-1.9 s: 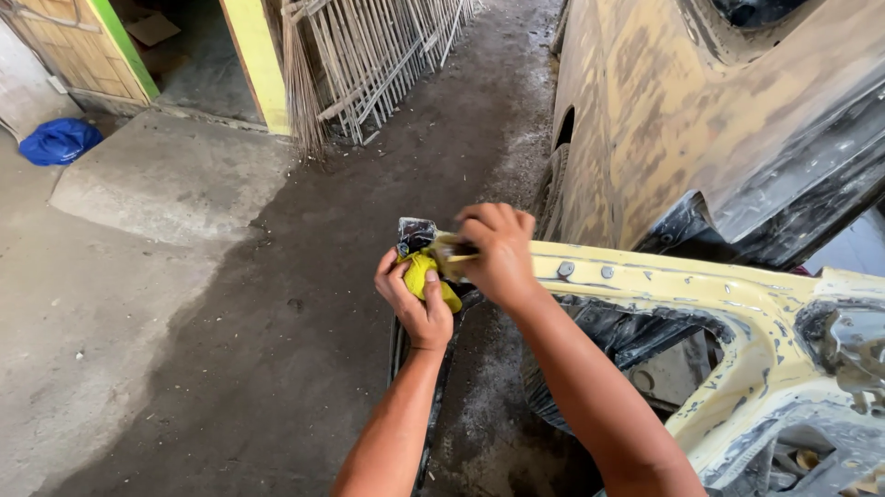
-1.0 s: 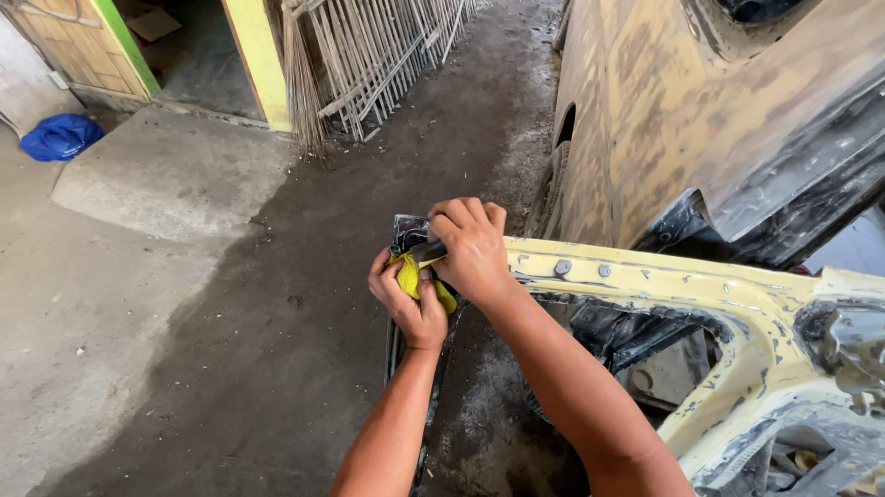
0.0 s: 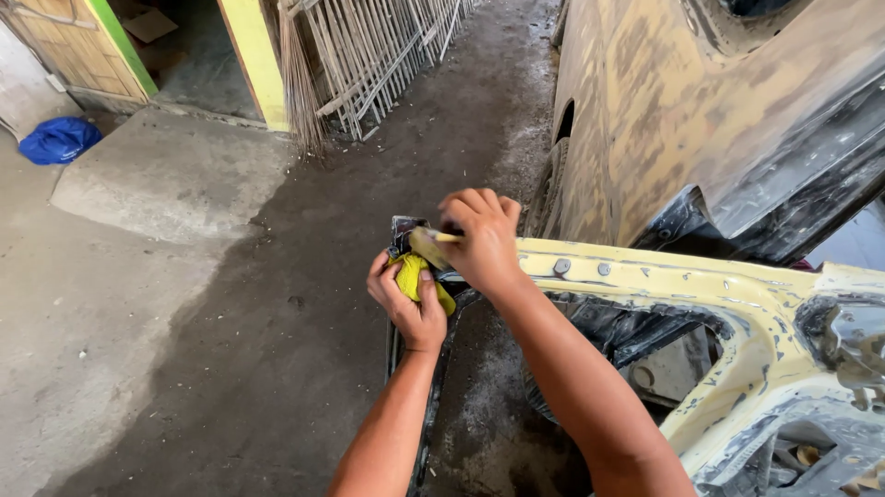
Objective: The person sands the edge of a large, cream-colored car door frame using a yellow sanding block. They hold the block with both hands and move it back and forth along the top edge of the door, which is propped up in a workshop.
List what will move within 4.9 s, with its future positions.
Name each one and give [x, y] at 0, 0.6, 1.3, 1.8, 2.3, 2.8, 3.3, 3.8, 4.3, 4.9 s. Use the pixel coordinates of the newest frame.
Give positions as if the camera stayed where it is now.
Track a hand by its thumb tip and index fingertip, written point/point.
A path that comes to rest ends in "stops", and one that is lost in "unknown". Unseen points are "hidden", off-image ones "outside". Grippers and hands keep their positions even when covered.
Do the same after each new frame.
yellow cloth: [415, 277] [562, 273] [695, 281] [548, 257] [543, 257] [546, 260] [552, 259] [633, 270] [703, 268] [708, 271]
folded tan sandpaper: [431, 246] [606, 268] [709, 284] [608, 264] [687, 274] [724, 281] [661, 268] [748, 282] [779, 278] [771, 272]
left hand: [425, 271]/[403, 263] [559, 273]/[549, 251] [675, 273]/[674, 266] [554, 248]/[547, 236] [550, 247]/[540, 237] [554, 250]/[543, 240] [560, 253]/[550, 240] [636, 260]/[628, 247] [709, 267]/[704, 254] [712, 268]/[708, 254]
right hand: [441, 242]/[450, 226] [600, 266]/[628, 263] [696, 278]/[717, 276] [613, 263]/[630, 251] [676, 264]/[703, 261] [700, 272]/[734, 267] [654, 273]/[681, 263] [745, 272]/[773, 269] [775, 268]/[808, 271] [768, 268]/[801, 270]

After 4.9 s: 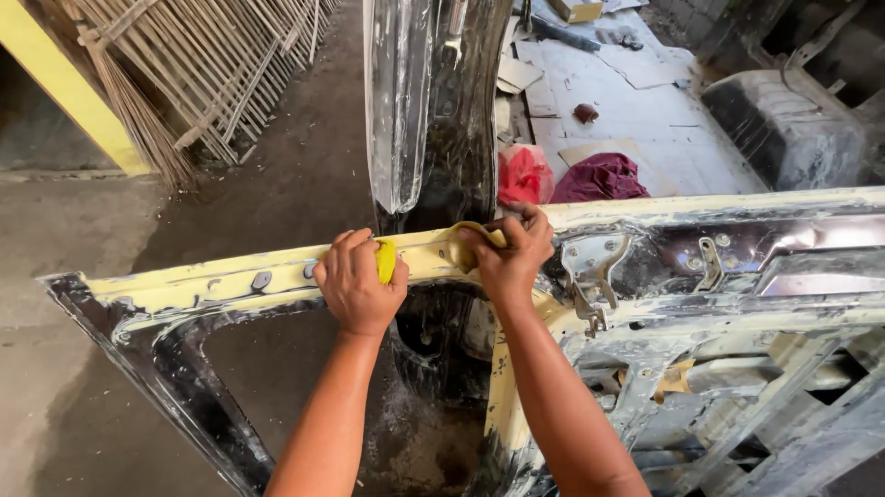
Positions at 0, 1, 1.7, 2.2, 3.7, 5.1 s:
yellow cloth: [384, 260] [382, 259] [482, 257] [398, 260] [395, 260] [298, 272]
folded tan sandpaper: [472, 242] [527, 235] [533, 268] [494, 246] [515, 258] [440, 246]
left hand: [394, 254]/[373, 244] [398, 256]/[380, 246] [482, 261]/[486, 254] [407, 250]/[391, 245] [407, 252]/[386, 243] [320, 265]/[301, 256]
right hand: [470, 237]/[493, 234] [518, 230]/[563, 215] [553, 259]/[556, 247] [477, 272]/[484, 254] [504, 287]/[503, 264] [441, 291]/[421, 266]

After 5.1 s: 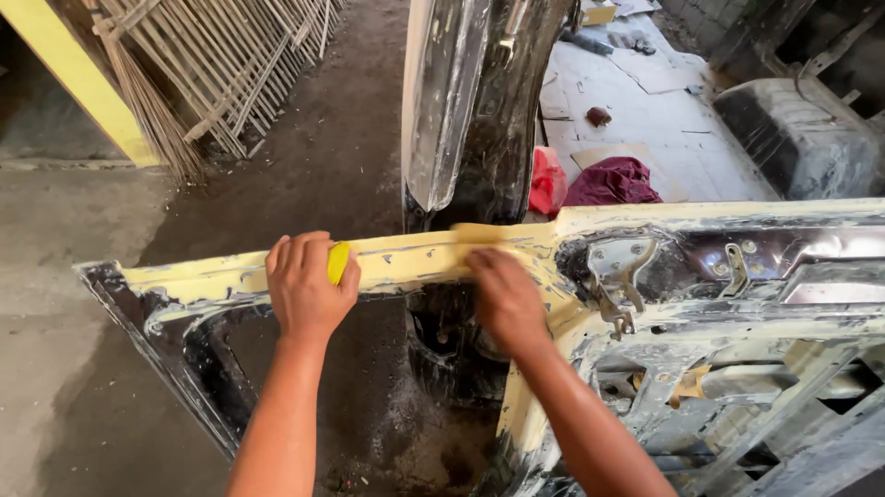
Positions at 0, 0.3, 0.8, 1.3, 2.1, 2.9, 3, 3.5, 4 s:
yellow cloth: [337, 261] [337, 262] [335, 261] [335, 259] [335, 259] [330, 259] [331, 260] [374, 260] [456, 247]
folded tan sandpaper: [476, 242] [439, 244] [442, 242] [524, 245] [431, 239] [472, 242] [522, 248] [458, 243] [535, 250]
left hand: [358, 255]/[341, 245] [346, 251]/[329, 247] [344, 250]/[327, 246] [346, 249]/[328, 243] [345, 251]/[325, 243] [342, 250]/[322, 242] [343, 250]/[324, 243] [383, 254]/[364, 243] [453, 264]/[452, 241]
right hand: [474, 286]/[457, 261] [432, 275]/[424, 252] [438, 268]/[432, 247] [503, 269]/[498, 250] [436, 268]/[431, 247] [472, 279]/[462, 260] [514, 280]/[509, 262] [462, 283]/[452, 262] [528, 280]/[530, 261]

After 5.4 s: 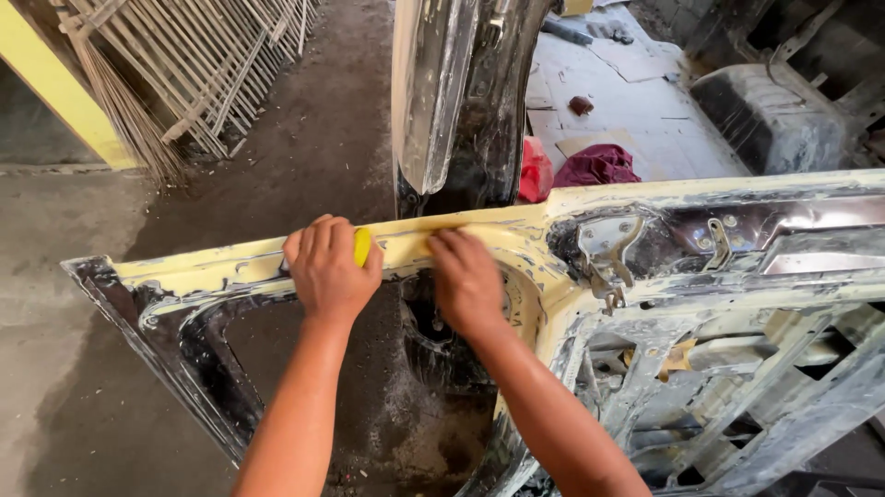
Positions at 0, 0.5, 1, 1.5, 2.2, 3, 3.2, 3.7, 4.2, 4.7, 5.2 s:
yellow cloth: [361, 247] [360, 246] [360, 244] [360, 242] [358, 239] [355, 236] [355, 240] [362, 241] [291, 250] stops
folded tan sandpaper: [441, 229] [476, 224] [504, 221] [532, 228] [551, 238] [544, 203] [452, 208] [469, 209] [493, 217] [473, 223] [371, 235]
left hand: [362, 237]/[341, 224] [370, 235]/[352, 233] [370, 235]/[352, 234] [371, 236]/[354, 235] [526, 235]/[525, 231] [366, 225]/[349, 230] [363, 224]/[348, 229] [368, 226]/[351, 230] [304, 238]/[286, 240] stops
right hand: [453, 255]/[450, 232] [476, 251]/[476, 228] [495, 253]/[494, 233] [520, 259]/[513, 241] [537, 263]/[536, 247] [524, 238]/[527, 216] [453, 241]/[456, 215] [462, 248]/[463, 220] [481, 256]/[478, 229] [473, 263]/[453, 239] [396, 265]/[379, 241]

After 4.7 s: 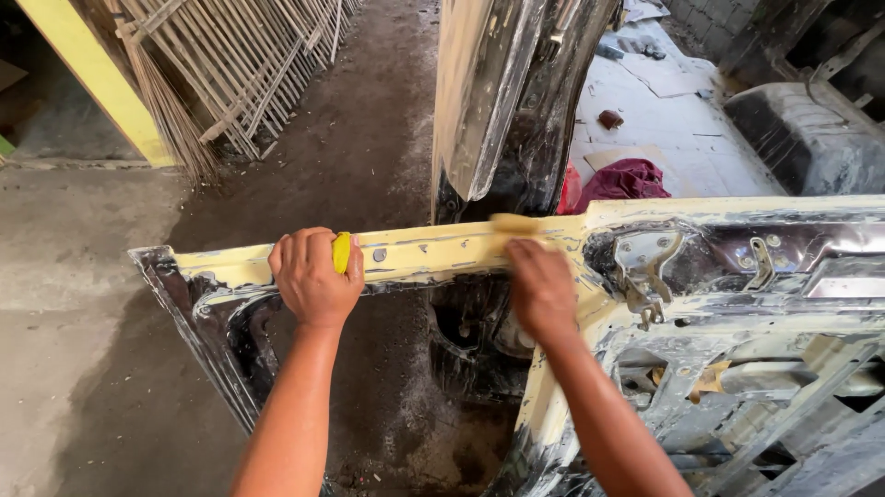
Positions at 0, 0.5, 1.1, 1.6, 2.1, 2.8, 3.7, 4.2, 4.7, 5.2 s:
yellow cloth: [342, 251] [340, 251] [307, 254] [280, 257] [296, 263] stops
folded tan sandpaper: [513, 231] [413, 239] [568, 243] [334, 247] [409, 247] [364, 245] [429, 241] [330, 251] [352, 251] [490, 238]
left hand: [355, 239]/[337, 239] [353, 241]/[335, 242] [507, 240]/[505, 237] [292, 249]/[276, 251] [299, 250]/[278, 241] [302, 245]/[285, 245] [299, 247]/[282, 247] [302, 251]/[282, 251] stops
right hand: [511, 271]/[492, 246] [435, 269]/[420, 246] [560, 271]/[557, 252] [362, 287]/[347, 257] [419, 271]/[412, 248] [390, 279]/[377, 254] [436, 278]/[426, 257] [356, 295]/[339, 266] [367, 278]/[362, 256] [480, 262]/[478, 247]

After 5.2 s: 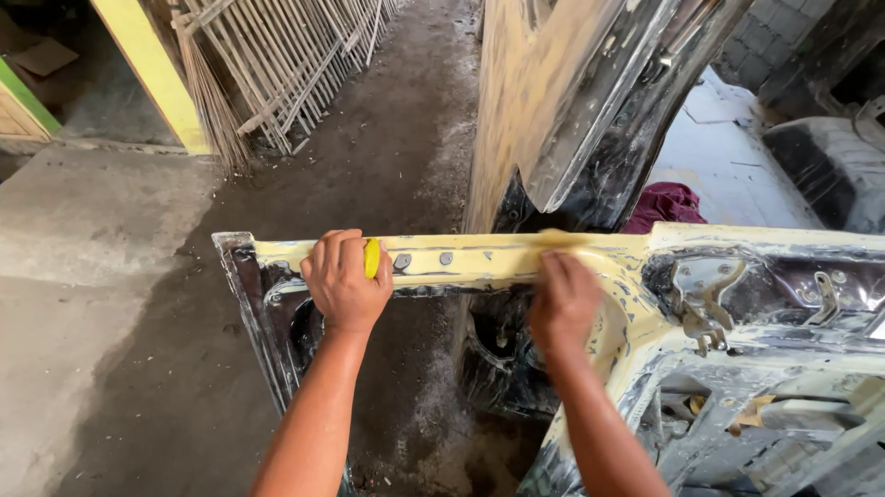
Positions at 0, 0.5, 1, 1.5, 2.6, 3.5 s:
yellow cloth: [371, 257] [373, 259] [379, 257] hidden [530, 254] [695, 297]
folded tan sandpaper: [556, 246] [573, 239] [515, 239] [639, 261] [645, 257] [717, 301]
left hand: [380, 246]/[365, 243] [381, 243]/[367, 243] [393, 245]/[377, 242] [602, 251]/[601, 247] [536, 246]/[526, 244] [704, 271]/[699, 270]
right hand: [543, 269]/[543, 254] [549, 276]/[547, 250] [518, 287]/[505, 256] [630, 290]/[632, 272] [621, 290]/[623, 270] [705, 312]/[700, 293]

